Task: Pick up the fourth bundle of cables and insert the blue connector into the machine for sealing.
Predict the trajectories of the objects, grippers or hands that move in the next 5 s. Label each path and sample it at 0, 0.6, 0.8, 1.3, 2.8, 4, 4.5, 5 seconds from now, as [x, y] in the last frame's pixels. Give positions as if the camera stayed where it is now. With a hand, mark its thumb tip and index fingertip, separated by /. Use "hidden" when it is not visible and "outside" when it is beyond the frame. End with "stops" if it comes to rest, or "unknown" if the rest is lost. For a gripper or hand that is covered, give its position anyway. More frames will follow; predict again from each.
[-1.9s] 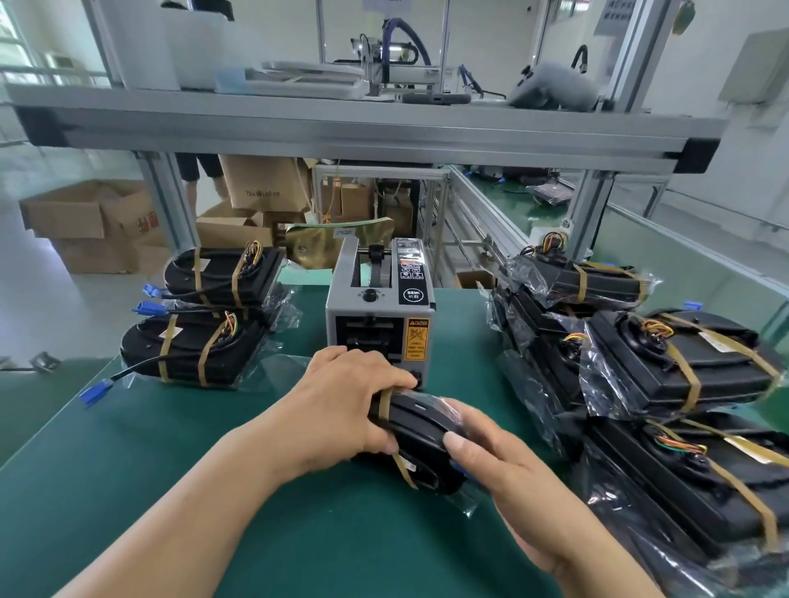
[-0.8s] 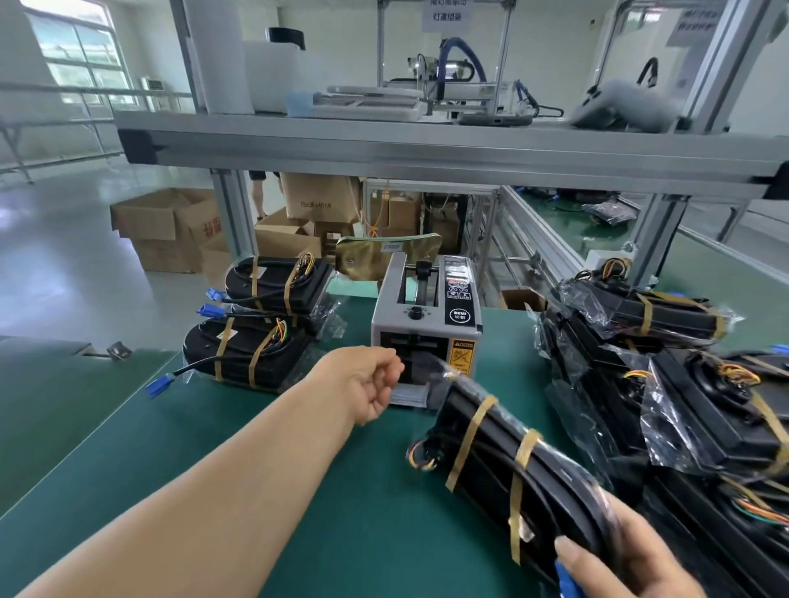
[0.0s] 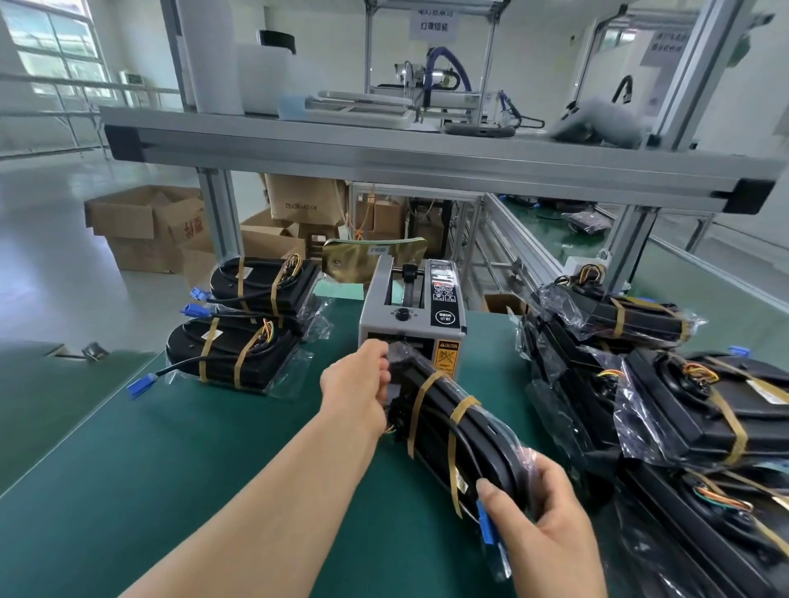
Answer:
black bundle with cable and tan straps: [456, 438] [446, 450] [444, 446] [450, 448] [448, 444] [472, 493] [465, 486] [469, 480]
left hand: [388, 351]/[381, 355] [452, 414]/[452, 434] [453, 420]/[450, 440] [463, 426]/[467, 429] [453, 404]/[441, 421] [462, 452]/[446, 451] [416, 366]/[421, 377] [401, 351]/[401, 357]
right hand: [472, 493]/[496, 463] [448, 493]/[481, 464] [448, 493]/[481, 472] [449, 491]/[483, 466] [446, 498]/[481, 469] [422, 367]/[432, 383] [435, 364]/[446, 389] [449, 365]/[458, 389]

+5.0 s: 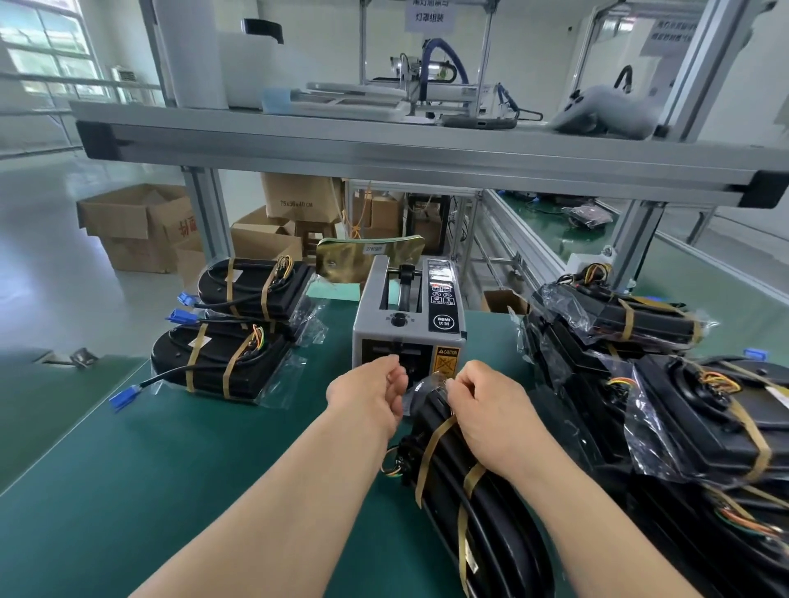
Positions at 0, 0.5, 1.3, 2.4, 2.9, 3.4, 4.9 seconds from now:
left hand: [398, 358]/[398, 364] [417, 377]/[412, 391] [426, 391]/[420, 409] [430, 389]/[429, 401] [431, 396]/[425, 409] [430, 392]/[427, 407] [450, 367]/[459, 381]
right hand: [448, 374]/[458, 401] [445, 377]/[452, 402] [442, 376]/[449, 399] [443, 376]/[450, 401] [443, 378]/[449, 402] [442, 374]/[449, 400] [483, 506]/[471, 409]

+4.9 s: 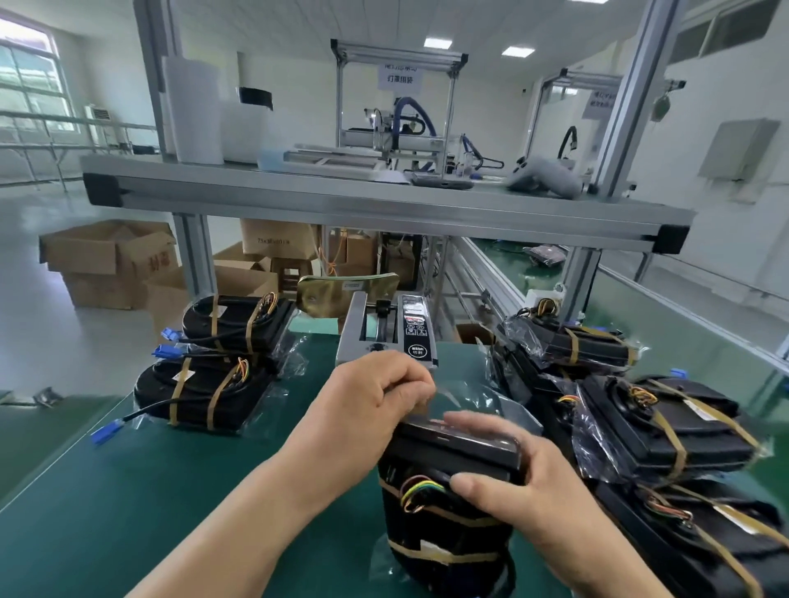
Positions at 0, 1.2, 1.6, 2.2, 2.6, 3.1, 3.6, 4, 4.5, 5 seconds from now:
black bundle with cable and tan straps: [449, 499] [465, 466] [460, 470] [463, 474] [455, 474] [452, 476] [447, 471] stops
left hand: [423, 386]/[430, 397] [371, 389]/[366, 390] [369, 396]/[365, 402] [374, 386]/[371, 390] [420, 408]/[415, 439] [440, 416]/[444, 430] [440, 415]/[446, 427] [442, 420]/[443, 430] [444, 429]/[420, 422] [462, 436]/[428, 420]
right hand: [451, 498]/[441, 421] [460, 476]/[475, 428] [455, 470]/[472, 427] [454, 480]/[472, 434] [442, 484]/[460, 429] [422, 484]/[445, 436] [416, 483]/[436, 427] [415, 488]/[431, 428] [415, 490]/[432, 429] [429, 494]/[448, 433]

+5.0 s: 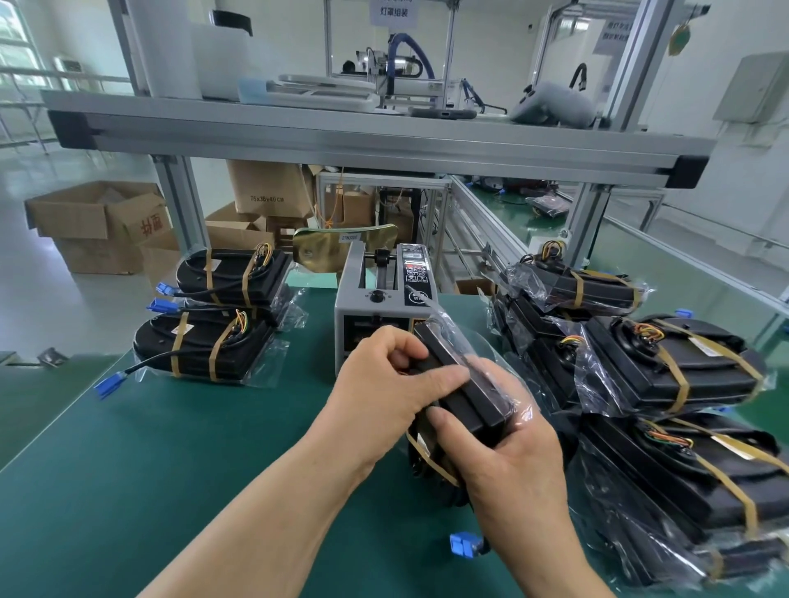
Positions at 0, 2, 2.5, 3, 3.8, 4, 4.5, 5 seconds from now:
black bundle with cable and tan straps: [454, 404] hidden hidden hidden [461, 461] stops

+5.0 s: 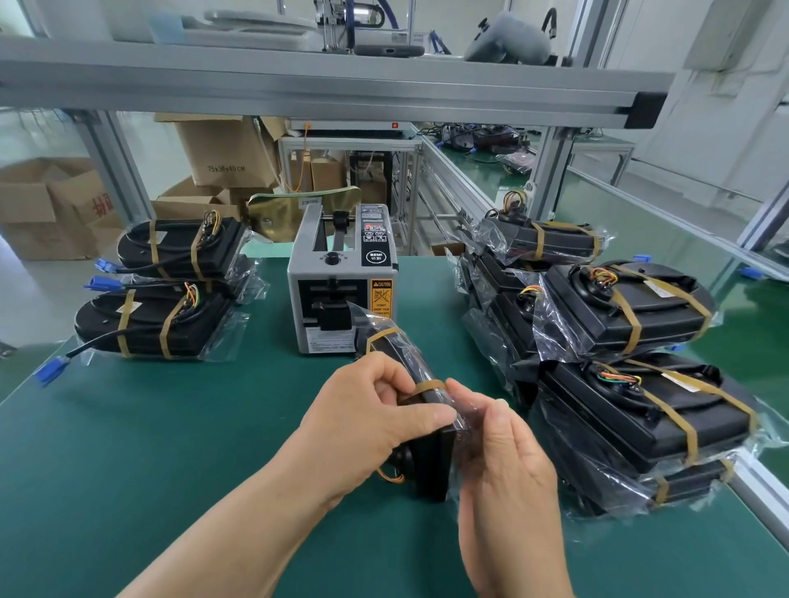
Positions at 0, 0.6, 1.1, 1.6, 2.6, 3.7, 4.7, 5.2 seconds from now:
black bundle with cable and tan straps: [417, 417] [422, 409] [417, 400] [419, 402] [414, 406] [417, 415] [418, 410] [348, 397]
left hand: [456, 411]/[413, 392] [427, 400]/[405, 390] [429, 402]/[407, 396] [338, 314]/[343, 323] [345, 294]/[337, 302] [390, 330]/[384, 339] [401, 344]/[387, 329] [343, 359]/[337, 347]
right hand: [488, 400]/[445, 388] [380, 350]/[393, 316] [401, 321]/[410, 334] [414, 325]/[422, 342] [403, 321]/[420, 341] [399, 323]/[415, 342] [396, 317]/[413, 335] unknown

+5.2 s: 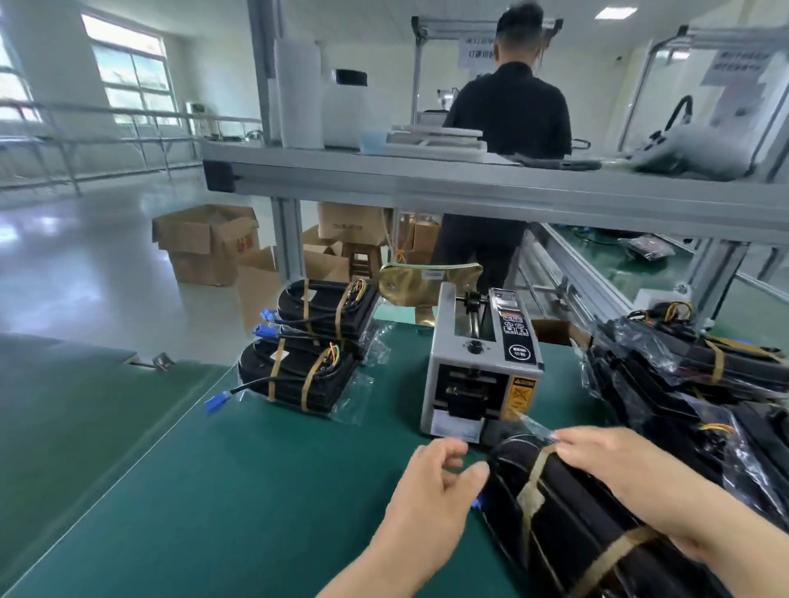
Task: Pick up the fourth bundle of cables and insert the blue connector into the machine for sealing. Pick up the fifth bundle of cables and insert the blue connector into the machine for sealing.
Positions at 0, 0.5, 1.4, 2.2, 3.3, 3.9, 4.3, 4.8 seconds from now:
black bundle with cable and tan straps: [486, 506] [412, 470] [305, 341] [303, 351] [363, 345] stops
black bundle with cable and tan straps: [758, 456] [758, 456] [758, 456] [758, 456] [758, 456] [762, 436] [769, 401] [512, 503]
left hand: [482, 460]/[471, 442] [344, 400]/[355, 428] [236, 307]/[244, 308] [237, 319]/[241, 321] [765, 369]/[708, 381] [778, 399]/[762, 421] outside [508, 550]/[496, 510]

